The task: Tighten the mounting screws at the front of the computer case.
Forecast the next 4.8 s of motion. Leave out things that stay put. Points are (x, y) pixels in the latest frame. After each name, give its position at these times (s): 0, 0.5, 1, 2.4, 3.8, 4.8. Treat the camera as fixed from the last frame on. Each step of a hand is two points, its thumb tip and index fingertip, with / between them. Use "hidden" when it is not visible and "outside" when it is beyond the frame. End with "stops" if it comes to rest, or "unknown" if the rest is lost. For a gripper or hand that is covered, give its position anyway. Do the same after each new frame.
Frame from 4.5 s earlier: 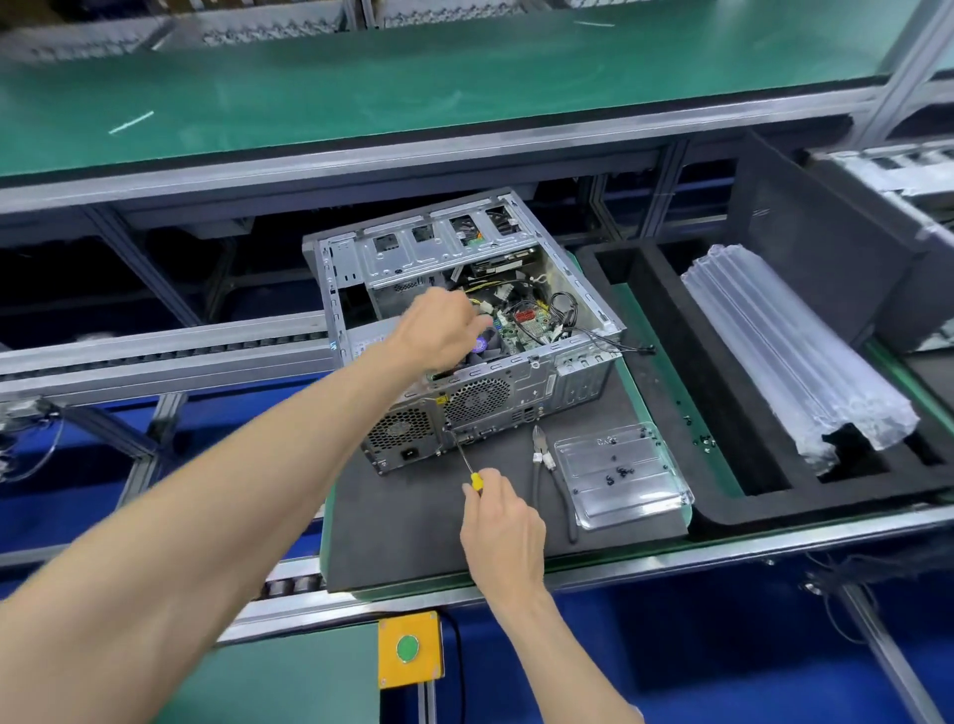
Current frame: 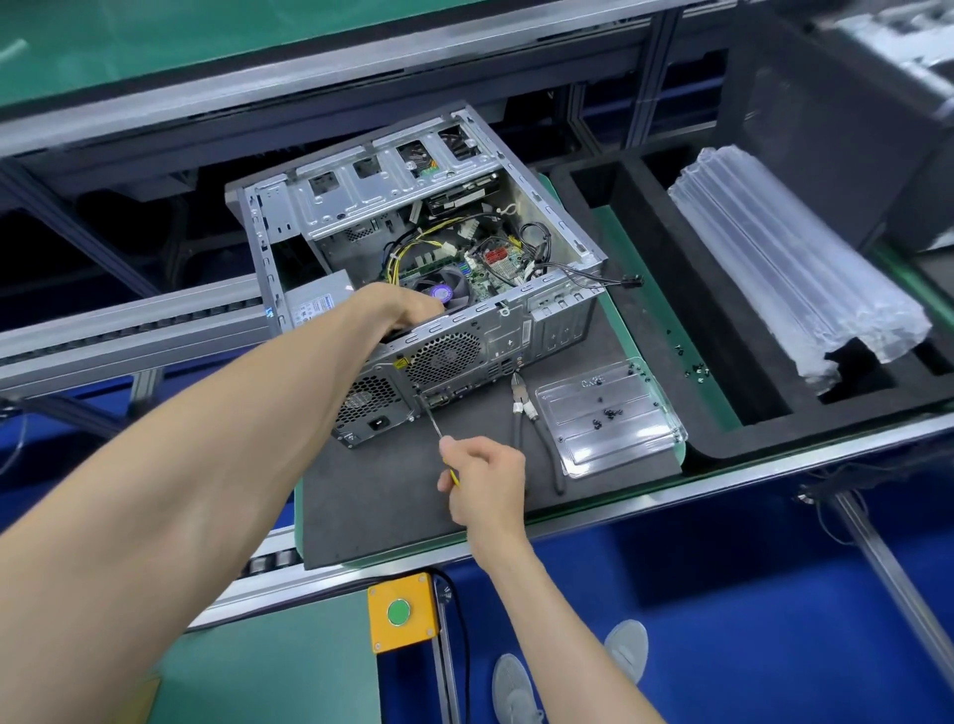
yellow-handled screwdriver: (452, 472) (454, 449) (453, 450) (453, 469) (541, 424) (525, 441)
right hand: (449, 438)/(441, 458) (442, 441)/(448, 455) (440, 449)/(457, 453) (444, 441)/(435, 463) (522, 433)/(519, 453) (521, 443)/(509, 463)

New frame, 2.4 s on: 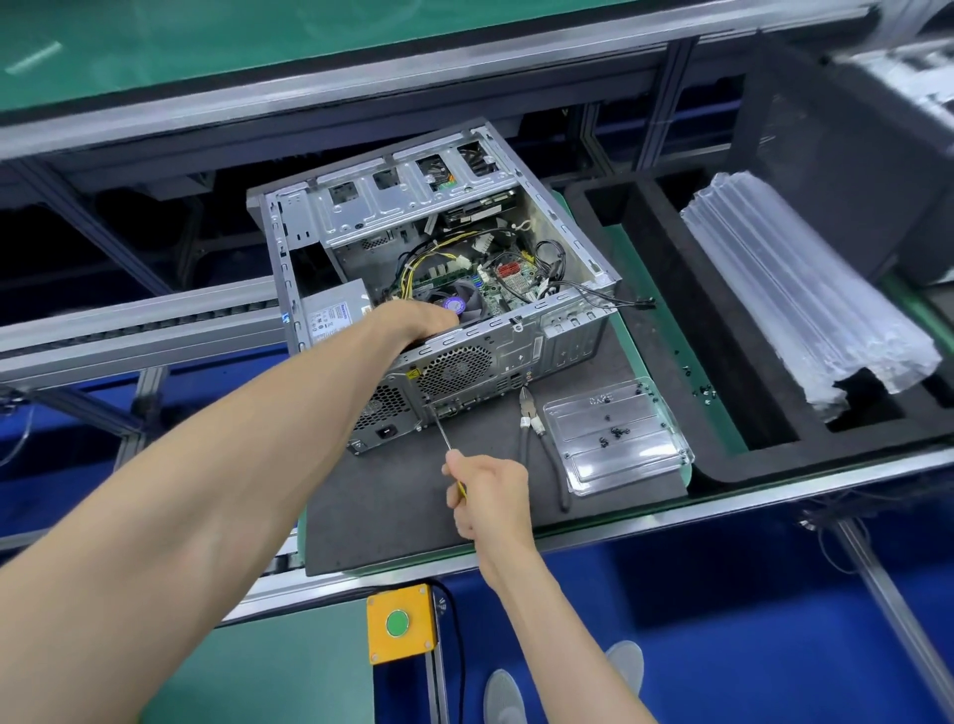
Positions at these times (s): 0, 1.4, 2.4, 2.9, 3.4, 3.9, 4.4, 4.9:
yellow-handled screwdriver: (459, 482) (550, 441) (532, 457) (538, 451) (534, 447) (539, 442) (531, 439) (528, 437)
left hand: (447, 326)/(444, 339) (528, 444)/(540, 439) (493, 388)/(503, 392) (501, 384)/(510, 392) (495, 387)/(509, 388) (479, 339)/(481, 352) (494, 365)/(477, 365) (494, 364)/(472, 362)
right hand: (452, 454)/(442, 476) (530, 449)/(527, 469) (529, 459)/(516, 479) (533, 458)/(526, 435) (526, 453)/(517, 465) (530, 442)/(531, 446) (521, 439)/(522, 432) (518, 436)/(521, 442)

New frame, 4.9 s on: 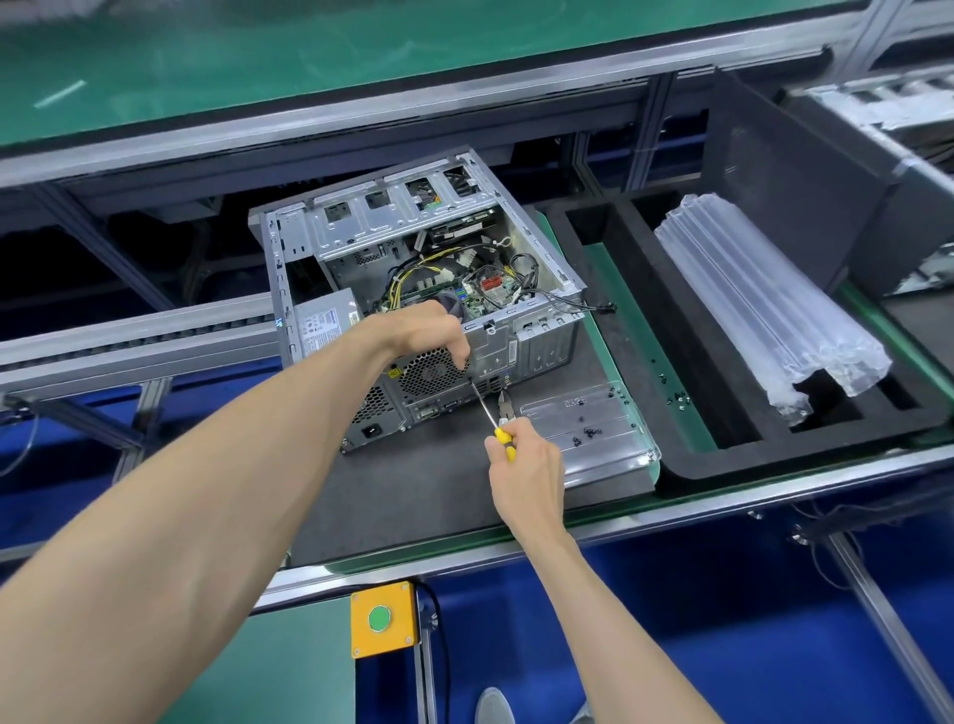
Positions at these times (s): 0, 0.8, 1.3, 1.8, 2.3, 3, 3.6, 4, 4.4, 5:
right hand: (493, 433)/(496, 439) (511, 420)/(511, 447) (504, 423)/(509, 445) (496, 426)/(507, 454) (492, 428)/(494, 440) (491, 430)/(504, 435) (489, 433)/(506, 431) (492, 431)/(511, 429) (503, 419)/(504, 435) (493, 431)/(509, 423)

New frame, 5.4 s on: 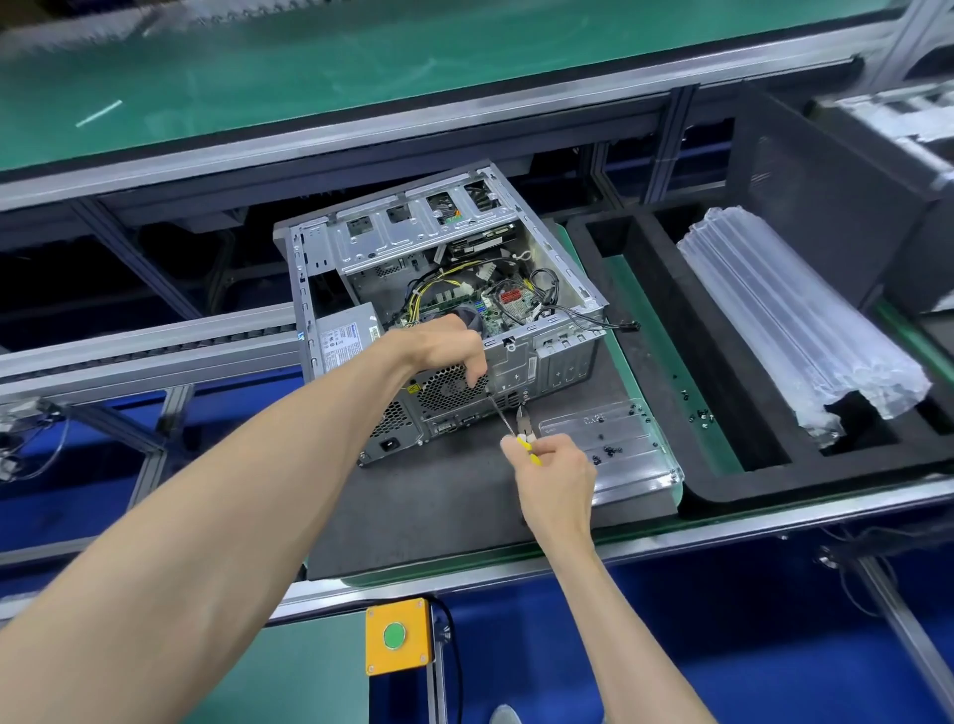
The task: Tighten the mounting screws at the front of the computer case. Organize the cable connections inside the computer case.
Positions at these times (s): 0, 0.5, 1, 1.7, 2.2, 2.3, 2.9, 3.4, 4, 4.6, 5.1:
yellow-handled screwdriver: (523, 443) (522, 446) (519, 444) (510, 433) (504, 479) (497, 473) (483, 465) (478, 430) stops
left hand: (475, 385)/(472, 388) (476, 386)/(470, 388) (476, 385)/(467, 388) (473, 384)/(475, 388) (476, 386)/(457, 371) (475, 387)/(453, 365) (473, 382)/(454, 372) (471, 330)/(470, 356) (455, 350)/(471, 373) (463, 359)/(493, 370) (482, 355)/(484, 358)
right hand: (515, 434)/(523, 460) (510, 439)/(525, 454) (508, 445)/(524, 451) (515, 434)/(513, 464) (493, 468)/(499, 494) (487, 459)/(497, 491) (484, 443)/(498, 467) (522, 294)/(526, 308) (510, 342)/(496, 362) (510, 344)/(495, 369) (503, 330)/(498, 346)

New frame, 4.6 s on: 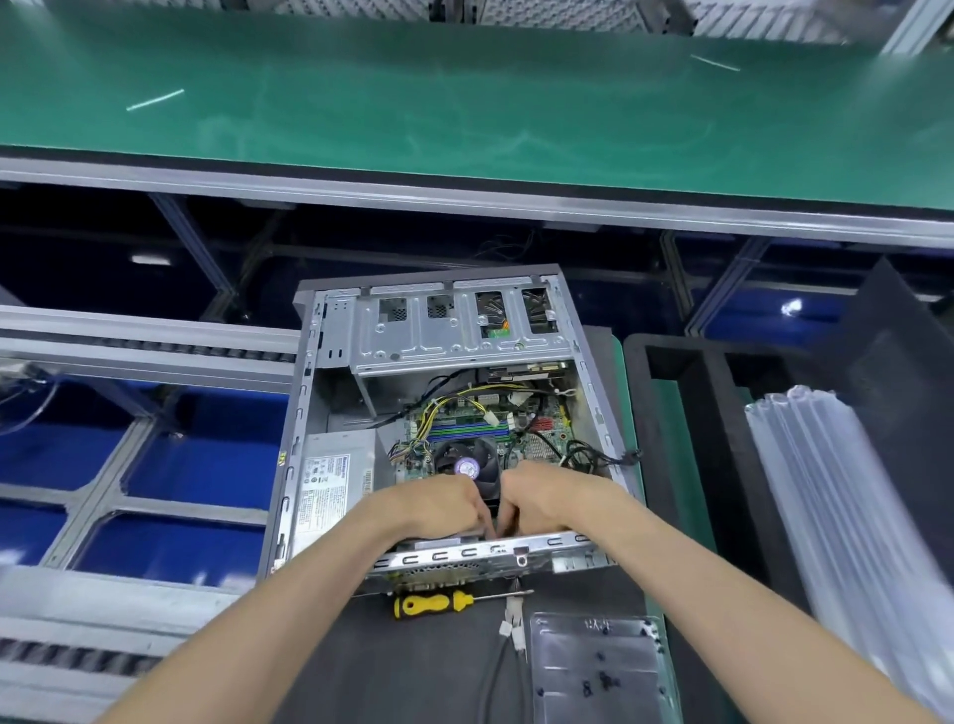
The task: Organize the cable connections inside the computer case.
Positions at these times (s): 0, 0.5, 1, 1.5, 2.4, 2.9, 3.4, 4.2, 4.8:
left hand: (465, 522)/(495, 543) (487, 525)/(488, 538) (493, 508)/(495, 525) (487, 502)/(492, 521) (481, 454)/(489, 476) (497, 477)/(532, 465) (499, 482)/(504, 479) (536, 440)/(545, 427) (505, 442)/(529, 441)
right hand: (524, 510)/(499, 532) (520, 502)/(508, 520) (522, 499)/(501, 509) (521, 504)/(515, 512) (540, 496)/(517, 516) (521, 519)/(509, 523) (531, 511)/(522, 519) (530, 506)/(519, 515) (514, 518)/(510, 509)

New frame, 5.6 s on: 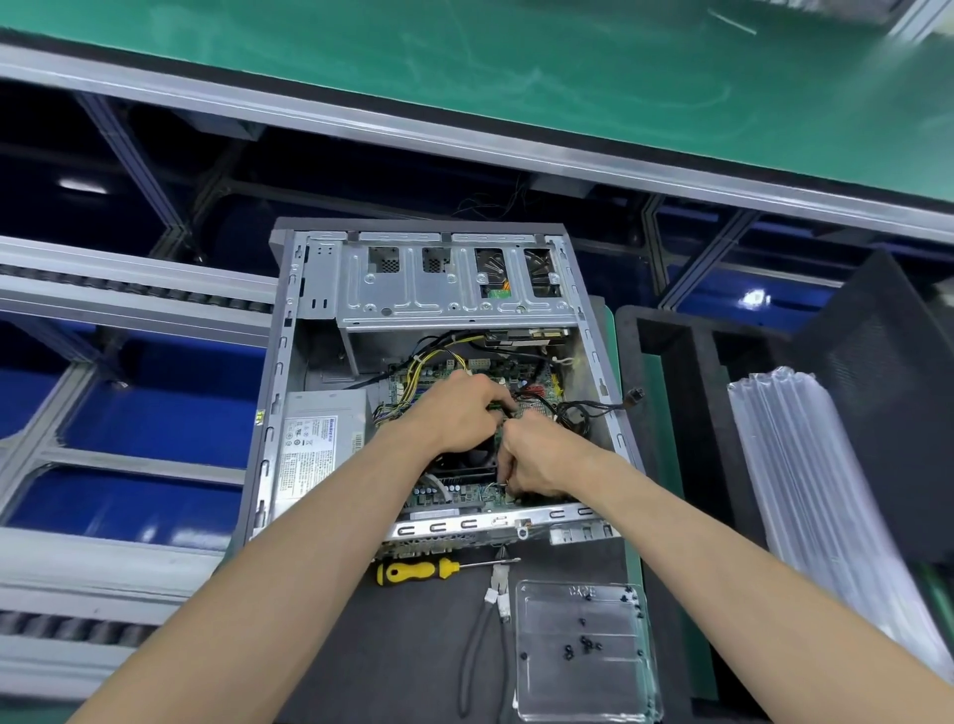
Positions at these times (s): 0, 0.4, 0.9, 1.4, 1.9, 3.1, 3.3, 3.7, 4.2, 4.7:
black cable bundle with connector: (575, 412) (575, 412) (575, 412) (575, 412) (575, 412) (576, 412) (596, 415) (597, 388) (548, 417) (528, 431)
left hand: (497, 407)/(515, 402) (497, 407)/(516, 403) (496, 408)/(516, 401) (497, 407)/(514, 401) (498, 406)/(514, 401) (502, 393)/(514, 391) (559, 418)/(575, 402) (558, 377)/(561, 392) (476, 318)/(494, 314) (424, 409)/(476, 340)
right hand: (509, 480)/(499, 477) (517, 470)/(499, 478) (515, 478)/(499, 481) (511, 483)/(500, 483) (520, 475)/(505, 485) (514, 479)/(508, 475) (512, 480)/(495, 473) (527, 463)/(514, 471) (542, 411)/(520, 395) (509, 426)/(504, 406)

